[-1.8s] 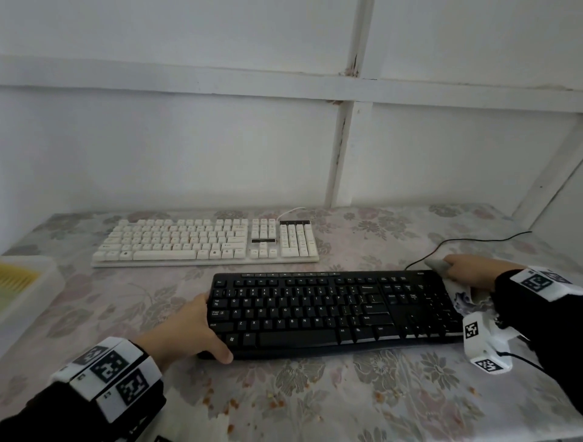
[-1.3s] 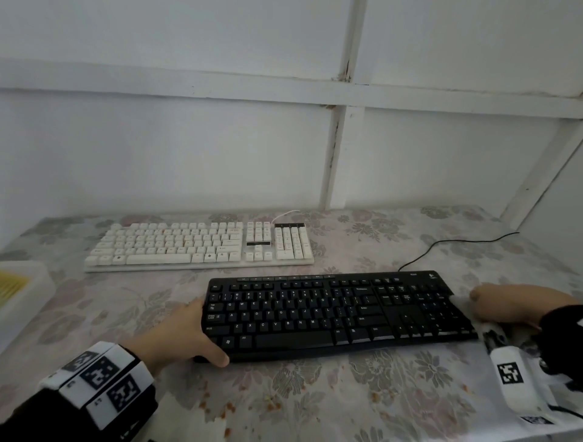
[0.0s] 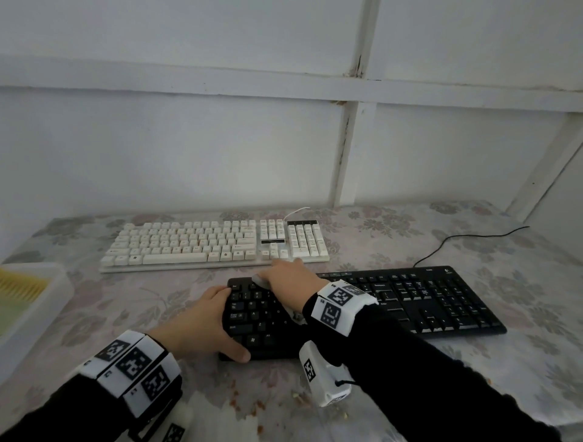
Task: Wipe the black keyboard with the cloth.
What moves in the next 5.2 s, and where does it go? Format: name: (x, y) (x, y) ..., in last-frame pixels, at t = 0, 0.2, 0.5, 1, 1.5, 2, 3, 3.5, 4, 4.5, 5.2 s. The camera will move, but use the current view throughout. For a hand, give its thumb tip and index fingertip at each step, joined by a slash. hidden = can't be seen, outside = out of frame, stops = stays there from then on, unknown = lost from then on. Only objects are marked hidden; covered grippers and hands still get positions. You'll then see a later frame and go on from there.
small grey cloth: (262, 283) (289, 278) (333, 274) (365, 267) (238, 285) (330, 272) (252, 284) (341, 273) (388, 269) (416, 271) (397, 271)
left hand: (249, 357)/(244, 287) (250, 356)/(245, 289) (252, 352)/(239, 289) (244, 357)/(247, 300) (235, 359)/(248, 298) (245, 367)/(248, 300) (239, 361)/(251, 302) (242, 357)/(249, 300) (243, 363)/(250, 299) (243, 365)/(244, 294) (242, 363)/(237, 290)
right hand: (278, 281)/(272, 295) (306, 278)/(297, 288) (349, 275)/(334, 280) (377, 268)/(372, 278) (252, 282)/(245, 293) (349, 276)/(336, 284) (272, 280)/(262, 294) (355, 273)/(348, 283) (397, 266)/(395, 272) (413, 267)/(420, 274) (394, 264)/(387, 266)

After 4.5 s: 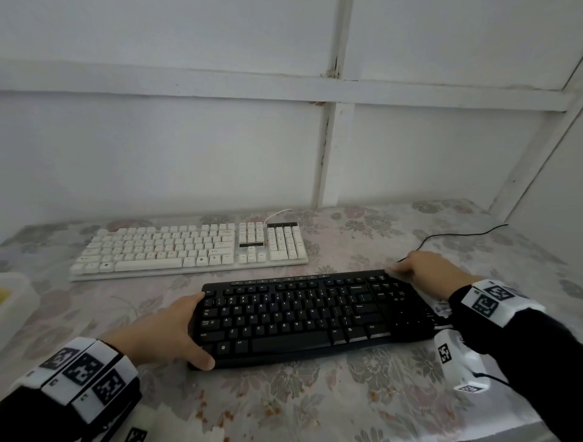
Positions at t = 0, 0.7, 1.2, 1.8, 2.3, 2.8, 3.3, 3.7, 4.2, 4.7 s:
small grey cloth: (394, 272) (376, 272) (424, 265) (402, 270) (378, 252) (206, 292) (218, 293) (252, 289) (254, 276) (237, 292)
right hand: (391, 268)/(398, 274) (372, 266)/(366, 268) (418, 261)/(423, 265) (407, 269)/(403, 272) (366, 249)/(366, 250) (218, 289)/(211, 300) (232, 291)/(223, 295) (265, 286)/(255, 291) (254, 278)/(257, 291) (259, 288)/(242, 296)

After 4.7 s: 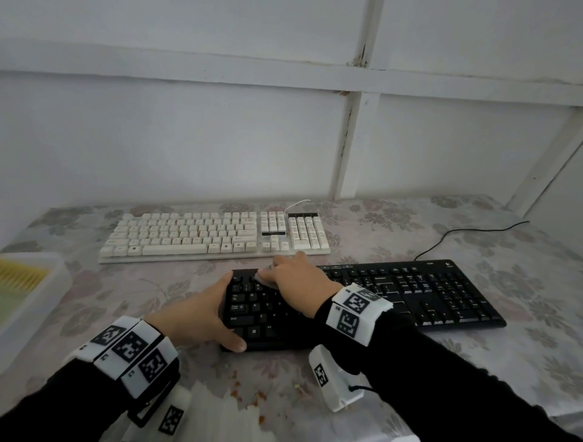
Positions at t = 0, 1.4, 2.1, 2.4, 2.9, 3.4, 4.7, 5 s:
small grey cloth: (264, 279) (282, 277) (349, 265) (353, 274) (413, 269) (353, 275) (399, 273) (432, 268)
left hand: (240, 350)/(252, 286) (242, 349)/(241, 278) (242, 349)/(231, 275) (248, 359)/(234, 276) stops
right hand: (285, 276)/(268, 283) (305, 275)/(290, 286) (368, 260)/(359, 273) (358, 271)/(348, 277) (424, 268)/(410, 272) (356, 273)/(347, 278) (405, 268)/(386, 269) (447, 266)/(423, 267)

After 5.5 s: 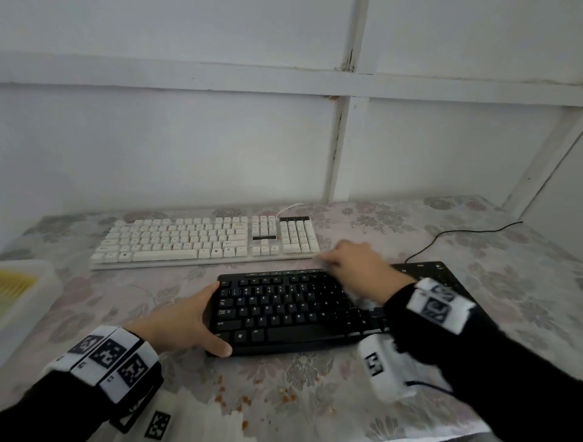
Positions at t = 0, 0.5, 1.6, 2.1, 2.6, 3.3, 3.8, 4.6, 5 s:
small grey cloth: (322, 262) (227, 295) (221, 295) (312, 286) (219, 293) (329, 283) (340, 285) (315, 287) (366, 283)
right hand: (328, 264)/(319, 271) (239, 296)/(230, 301) (231, 298)/(224, 298) (330, 281)/(325, 297) (231, 302)/(223, 300) (353, 281)/(339, 293) (363, 284)/(340, 289) (333, 286)/(314, 289) (392, 286)/(367, 287)

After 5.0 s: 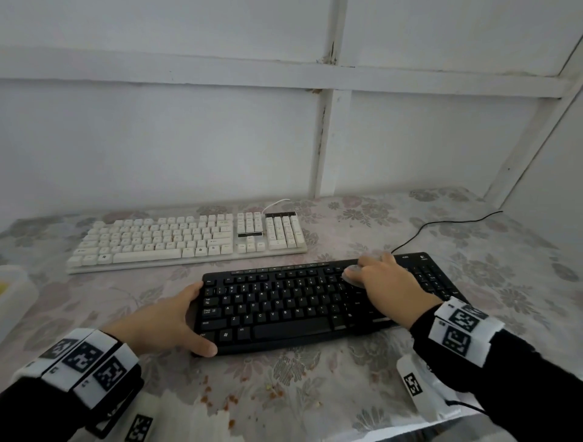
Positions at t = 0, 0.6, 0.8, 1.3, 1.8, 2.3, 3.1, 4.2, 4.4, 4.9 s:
small grey cloth: (353, 276) (310, 282) (346, 278) (394, 272) (395, 262) (428, 267) (436, 266) (237, 297) (269, 294) (239, 288)
right hand: (378, 278)/(354, 280) (333, 278)/(314, 284) (367, 277)/(342, 277) (419, 275)/(399, 282) (406, 264)/(400, 273) (446, 265)/(426, 268) (448, 265)/(435, 273) (254, 302)/(239, 311) (296, 297)/(280, 306) (256, 290)/(251, 302)

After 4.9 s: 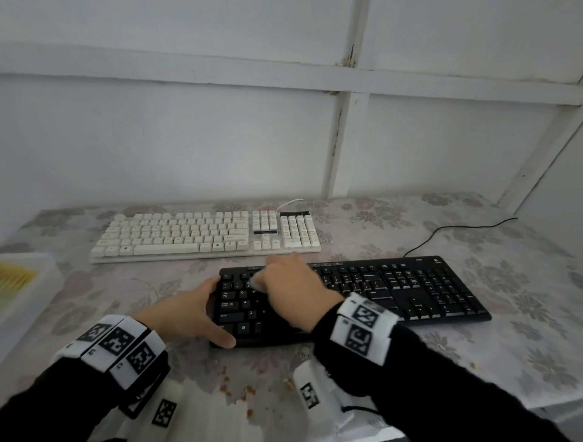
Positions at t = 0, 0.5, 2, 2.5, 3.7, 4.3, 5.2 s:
small grey cloth: (258, 283) (259, 292) (314, 287) (328, 285) (339, 288) (410, 282) (441, 278)
right hand: (274, 285)/(270, 297) (273, 293)/(262, 291) (333, 287)/(326, 299) (353, 291)/(328, 294) (363, 290)/(340, 293) (424, 281)/(412, 284) (450, 273)/(436, 280)

